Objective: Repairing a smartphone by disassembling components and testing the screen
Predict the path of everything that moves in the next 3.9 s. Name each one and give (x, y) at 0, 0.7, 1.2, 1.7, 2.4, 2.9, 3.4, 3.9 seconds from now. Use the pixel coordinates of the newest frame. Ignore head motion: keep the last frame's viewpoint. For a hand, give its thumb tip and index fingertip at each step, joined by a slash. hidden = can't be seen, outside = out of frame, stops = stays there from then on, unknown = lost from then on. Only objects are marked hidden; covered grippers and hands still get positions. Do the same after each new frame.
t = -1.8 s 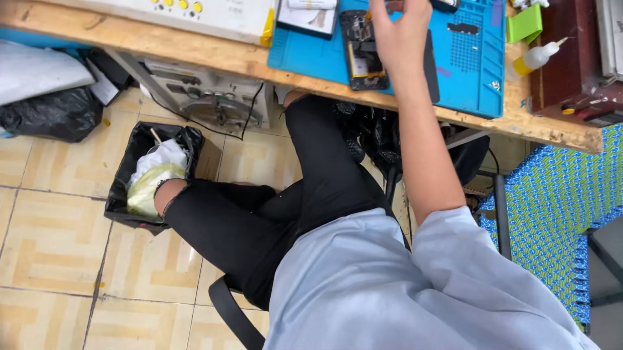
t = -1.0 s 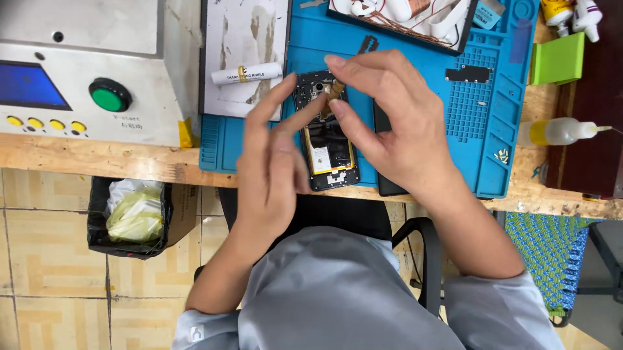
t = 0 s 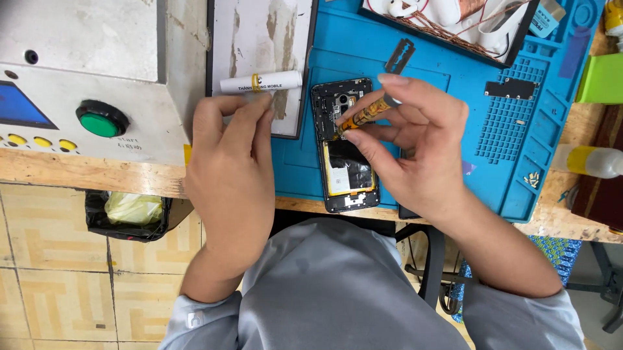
orange patterned screwdriver: (368, 113) (330, 146) (330, 153) (336, 146) (341, 132) (380, 114) (406, 66) (344, 111)
left hand: (265, 112)/(268, 96) (335, 157)/(352, 105) (349, 146)/(353, 127) (279, 201)/(266, 160) (278, 193)/(263, 165) (323, 145)/(319, 141) (277, 117)/(276, 93) (305, 126)/(312, 88)
right hand: (351, 135)/(387, 84) (352, 179)/(332, 124) (362, 184)/(338, 131) (372, 196)/(346, 124) (330, 153)/(355, 111) (363, 133)/(424, 79) (379, 91)/(441, 37) (333, 137)/(354, 85)

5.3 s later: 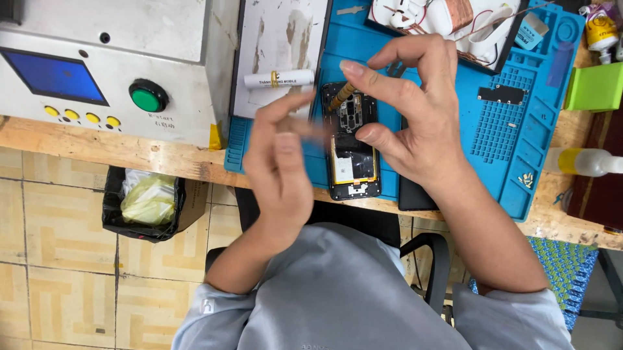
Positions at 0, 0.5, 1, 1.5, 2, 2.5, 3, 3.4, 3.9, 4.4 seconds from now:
orange patterned screwdriver: (343, 94) (342, 89) (420, 68) (414, 66) (396, 84) (405, 76) (411, 78) (399, 68) (455, 25) (408, 42)
left hand: (279, 137)/(305, 100) (307, 126)/(301, 107) (308, 109)/(306, 103) (306, 98)/(306, 92) (413, 80)/(387, 86) (422, 96)/(430, 31) (369, 80)/(378, 37) (334, 83)/(353, 66) (340, 99)/(332, 97) (289, 99)/(294, 88)
right hand: (363, 133)/(347, 67) (334, 110)/(346, 64) (395, 91)/(462, 35) (394, 87)/(438, 37) (413, 126)/(398, 60) (429, 111)/(412, 43) (436, 92)/(417, 42) (381, 86)/(415, 34) (424, 44)/outside (389, 63)/(431, 8)

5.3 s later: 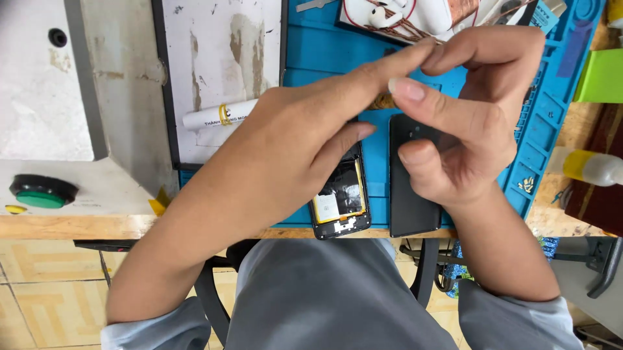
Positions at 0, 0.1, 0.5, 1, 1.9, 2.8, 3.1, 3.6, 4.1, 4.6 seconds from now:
orange patterned screwdriver: (386, 100) (387, 96) (375, 95) (391, 82) (442, 78) (351, 107) (359, 108) (379, 101) (372, 107) (402, 81)
left hand: (360, 120)/(418, 42) (381, 106)/(403, 76) (402, 91)/(356, 79) (381, 91)/(362, 71) (351, 120)/(331, 112) (339, 127)/(367, 52) (412, 104)/(359, 93) (348, 153)/(370, 22) (306, 123)/(308, 1) (339, 132)/(333, 81)
right hand: (417, 149)/(403, 93) (427, 145)/(408, 88) (418, 150)/(403, 89) (430, 129)/(429, 67) (401, 93)/(526, 40) (383, 174)/(376, 93) (416, 173)/(387, 80) (425, 159)/(406, 67) (401, 144)/(395, 74) (368, 100)/(455, 44)

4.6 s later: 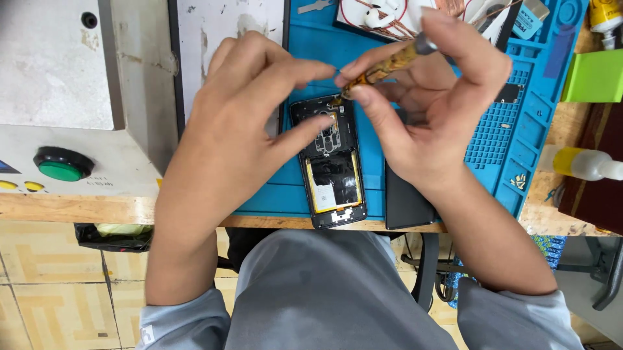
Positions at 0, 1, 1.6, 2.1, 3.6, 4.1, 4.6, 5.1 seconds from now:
orange patterned screwdriver: (384, 68) (331, 108) (325, 112) (335, 98) (309, 116) (315, 116) (316, 103) (344, 92)
left hand: (330, 119)/(323, 69) (336, 114)/(362, 63) (311, 148)/(313, 48) (271, 147)/(275, 113) (344, 117)/(326, 70) (229, 192)/(267, 145) (252, 163)/(259, 105) (289, 133)/(288, 116)
right hand: (355, 89)/(426, 31) (356, 174)/(332, 85) (374, 174)/(344, 81) (322, 111)/(344, 67) (344, 176)/(310, 81) (354, 163)/(325, 76) (308, 118)/(329, 78) (329, 110)/(378, 64)

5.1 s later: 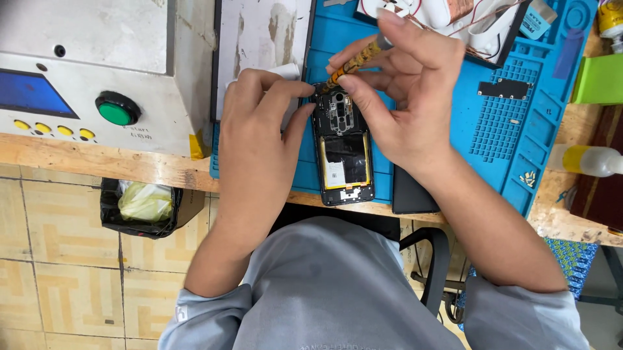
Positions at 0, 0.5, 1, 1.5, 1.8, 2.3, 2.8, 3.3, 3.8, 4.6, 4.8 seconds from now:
orange patterned screwdriver: (356, 61) (342, 67) (369, 63) (408, 158) (359, 189) (359, 188) (355, 190) (355, 190) (354, 192) (349, 189) (347, 187)
left hand: (306, 104)/(306, 86) (287, 106)/(294, 86) (309, 101)/(301, 99) (312, 112)/(318, 90) (325, 125)/(340, 85) (330, 114)/(353, 79) (350, 103)/(372, 93) (319, 127)/(348, 104) (346, 113)/(353, 112) (361, 120)/(352, 120) (356, 120)/(351, 118)
right hand: (343, 82)/(386, 31) (336, 86)/(354, 31) (356, 81)/(416, 27) (403, 160)/(392, 120) (382, 180)/(355, 161) (384, 176)/(357, 158) (388, 178)/(357, 159) (393, 179)/(359, 159) (388, 181)/(357, 160) (387, 179)/(355, 154) (375, 178)/(355, 153)

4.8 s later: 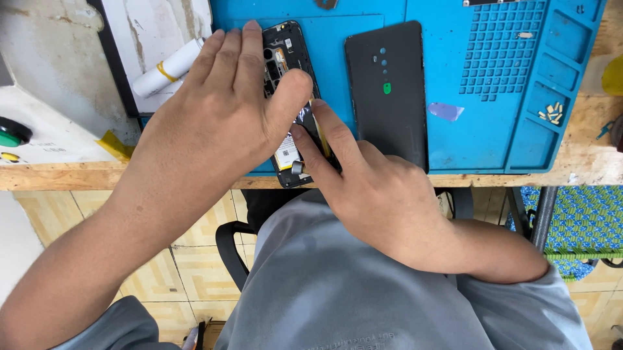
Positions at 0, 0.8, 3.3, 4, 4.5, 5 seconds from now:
orange patterned screwdriver: (297, 167) hidden hidden outside hidden hidden
opened smartphone with exposed battery: (292, 105) (271, 117) (257, 151) (257, 151) (257, 151) (260, 129)
black phone back cover: (387, 97) (387, 97) (139, 20) outside (108, 74) (120, 47)
white paper roll with yellow rubber band: (168, 70) hidden hidden (129, 112) outside (77, 1)
left hand: (288, 83)/(273, 84) (241, 107)/(250, 76) (211, 98)/(67, 5) (49, 311)/outside (185, 124)/(105, 102) (310, 160)/(232, 136)
right hand: (332, 150)/(300, 124) outside unknown

